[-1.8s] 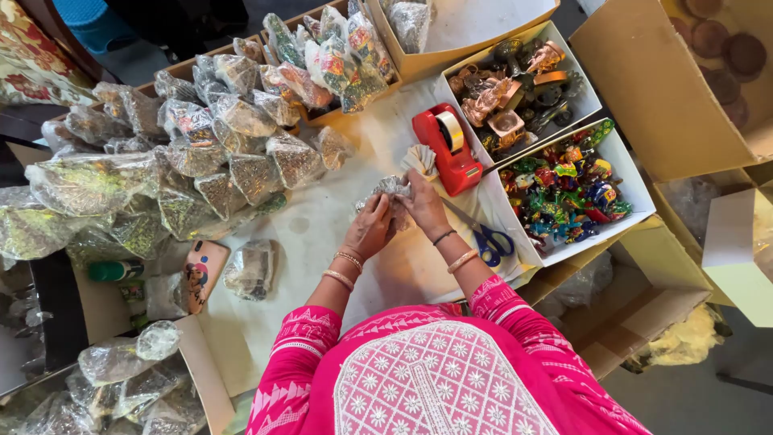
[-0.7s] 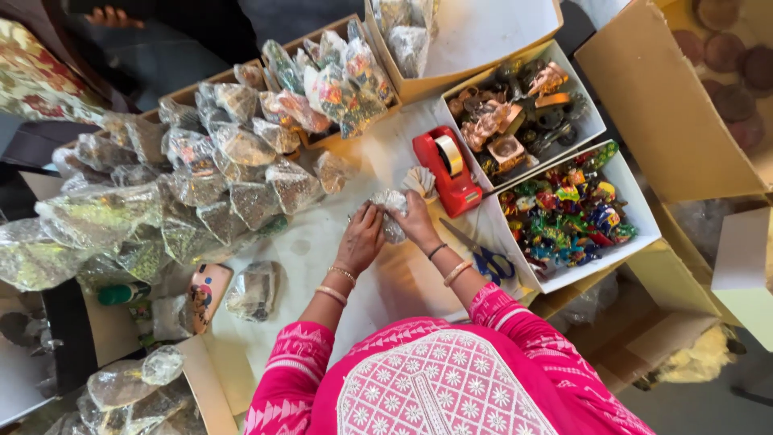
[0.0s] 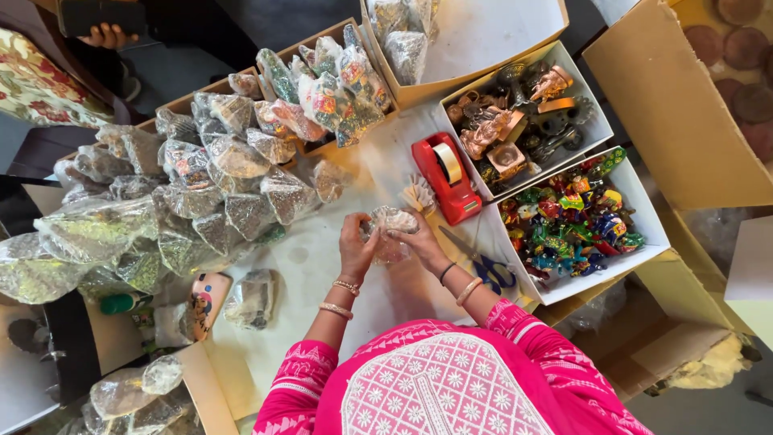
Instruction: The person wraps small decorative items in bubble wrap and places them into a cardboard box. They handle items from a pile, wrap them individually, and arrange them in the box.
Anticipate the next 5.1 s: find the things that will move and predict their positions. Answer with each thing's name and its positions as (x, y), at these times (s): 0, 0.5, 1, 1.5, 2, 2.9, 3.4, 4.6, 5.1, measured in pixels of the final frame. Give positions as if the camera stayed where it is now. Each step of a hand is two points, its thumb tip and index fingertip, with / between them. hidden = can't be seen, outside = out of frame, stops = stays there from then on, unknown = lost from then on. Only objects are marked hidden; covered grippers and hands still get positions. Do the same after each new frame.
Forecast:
bubble-wrapped cone-shaped figurine: (391, 227) (425, 157) (477, 20) (442, 36) (441, 41) (455, 44) stops
bubble-wrapped cone-shaped figurine: (287, 197) (287, 197) (287, 197) (287, 197) (287, 197) (287, 197) (294, 204) (387, 106) outside
left hand: (379, 228)/(368, 219) (350, 237)/(338, 223) (359, 257)/(346, 234) (359, 253)/(348, 232) (358, 253)/(347, 233) (357, 259)/(346, 238) (355, 264)/(344, 243) (365, 252)/(355, 232) (368, 253)/(357, 232)
right hand: (392, 233)/(398, 212) (451, 160)/(461, 132) (476, 21)/outside (439, 42)/(447, 20) (431, 54)/(448, 11) (319, 201)/(319, 186) (290, 228)/(289, 194) (413, 132)/(424, 84) outside

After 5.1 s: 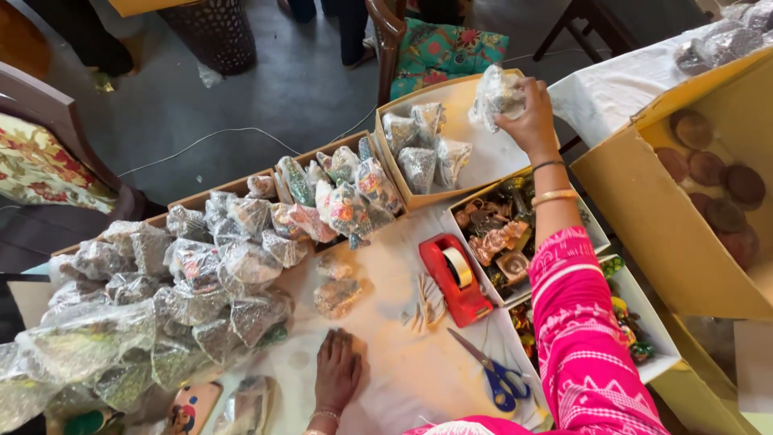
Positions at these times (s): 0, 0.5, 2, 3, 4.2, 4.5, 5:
bubble-wrapped cone-shaped figurine: (495, 99) (464, 112) stops
bubble-wrapped cone-shaped figurine: (257, 315) (257, 315) (239, 323) (369, 265) (482, 157) stops
left hand: (358, 358)/(347, 334) (361, 362)/(350, 337) (352, 365)/(346, 343) (353, 362)/(344, 339) (357, 362)/(347, 339) (354, 363)/(346, 344) (341, 374)/(334, 362)
right hand: (497, 116)/(514, 87) (462, 121)/(471, 97) (218, 358)/(217, 314) (375, 285)/(368, 246) (468, 170)/(486, 136) (490, 136)/(502, 129) (258, 336)/(261, 323)

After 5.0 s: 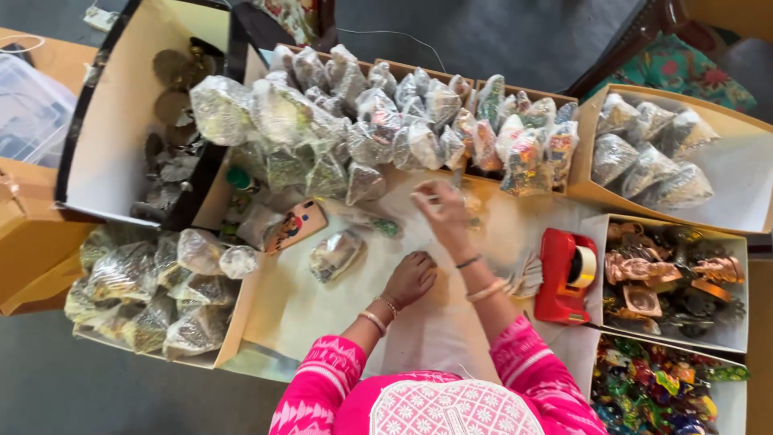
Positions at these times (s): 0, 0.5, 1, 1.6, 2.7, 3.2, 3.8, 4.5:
bubble-wrapped cone-shaped figurine: (365, 184) (369, 179) (380, 193) (603, 222) (747, 164) (741, 165) stops
left hand: (433, 277)/(433, 265) (360, 196)/(360, 185) (380, 166)/(379, 147) (386, 172)/(390, 149) (371, 187)/(375, 161) (364, 189)/(369, 163) (346, 196)/(342, 174) (325, 173)/(320, 154)
right hand: (414, 196)/(419, 190) (356, 186)/(381, 163) (366, 207)/(390, 178) (591, 252)/(644, 230) (722, 166)/(767, 155) (720, 168)/(768, 159) (765, 177)/(751, 173) (529, 211)/(529, 199)

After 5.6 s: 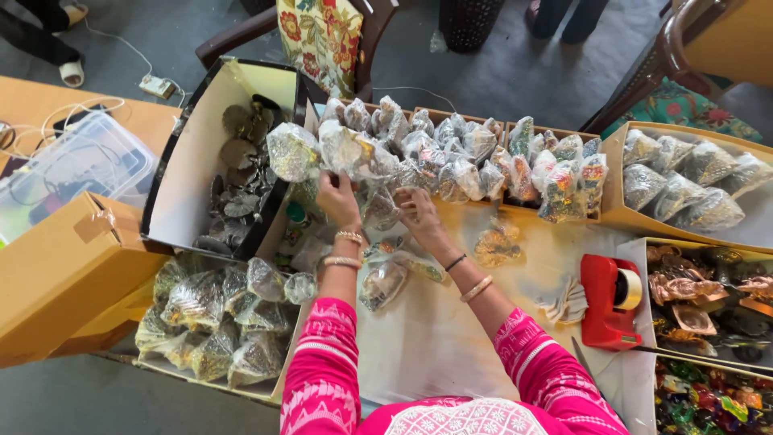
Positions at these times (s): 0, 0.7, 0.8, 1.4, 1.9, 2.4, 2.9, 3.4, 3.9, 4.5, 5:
bubble-wrapped yellowish figurine: (345, 150) (538, 190) (571, 209) outside (772, 223) (770, 228) (760, 221) stops
left hand: (344, 168)/(342, 177) (515, 245)/(518, 226) (522, 267)/(524, 247) (485, 326)/(490, 305) (483, 329)/(488, 311) (479, 335)/(486, 317) (494, 331)/(498, 313) (474, 305)/(478, 295) (318, 190)/(297, 175) (270, 149)/(267, 139) (269, 149)/(259, 141)
right hand: (396, 212)/(397, 193) (544, 216)/(568, 190) (584, 235)/(609, 209) outside (751, 229)/outside (742, 235)/outside (754, 230)/outside (575, 294)/(578, 283) (506, 347)/(509, 337) stops

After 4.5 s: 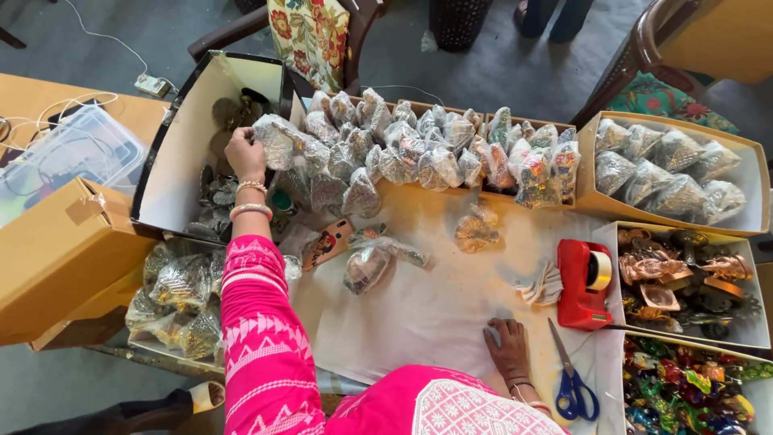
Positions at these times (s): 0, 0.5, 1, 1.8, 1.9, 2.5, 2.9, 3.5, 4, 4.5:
bubble-wrapped yellowish figurine: (278, 141) (274, 134) (428, 218) (612, 260) (676, 250) (769, 182) (754, 177) (756, 174) (742, 180) outside
left hand: (255, 138)/(252, 129) (252, 134)/(243, 126) (416, 215)/(416, 196) (545, 318)/(568, 307) (513, 313)/(528, 298) (467, 321)/(475, 301) (466, 322)/(474, 305) (467, 322)/(472, 307) (466, 323)/(471, 309) (482, 318)/(487, 303)
right hand: (487, 332)/(491, 323) (486, 332)/(490, 323) (506, 286)/(481, 263) (657, 297)/(644, 274) (712, 284)/(714, 267) outside (767, 169)/outside (746, 183)/outside (736, 189)/(746, 169) outside

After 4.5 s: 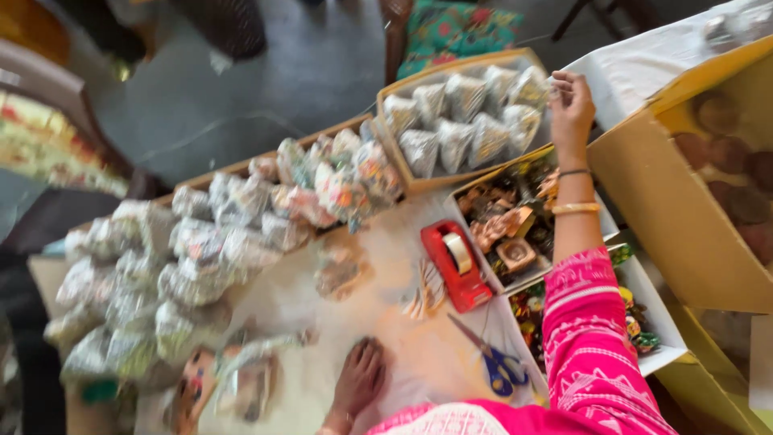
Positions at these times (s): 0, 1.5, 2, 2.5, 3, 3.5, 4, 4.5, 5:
bubble-wrapped brownish figurine: (339, 275) (492, 180) (553, 112) (535, 120) (539, 137) stops
small bubble-wrapped ornament: (337, 248) (337, 248) (337, 248) (337, 248) (337, 248) (331, 254) (349, 244) (308, 181) (300, 157)
left hand: (382, 366)/(379, 348) (343, 389)/(341, 369) (352, 389)/(349, 368) (354, 391)/(348, 371) (348, 395)/(345, 375) (337, 420)/(335, 397) (332, 425)/(329, 402) (335, 425)/(331, 401) (339, 427)/(334, 401)
right hand: (555, 85)/(556, 75) (481, 194)/(508, 171) (559, 121)/(577, 92) (536, 121)/(537, 105) (454, 170)/(454, 166) (331, 285)/(314, 267) (337, 271)/(342, 250) (288, 205)/(292, 185) (292, 177)/(291, 155)

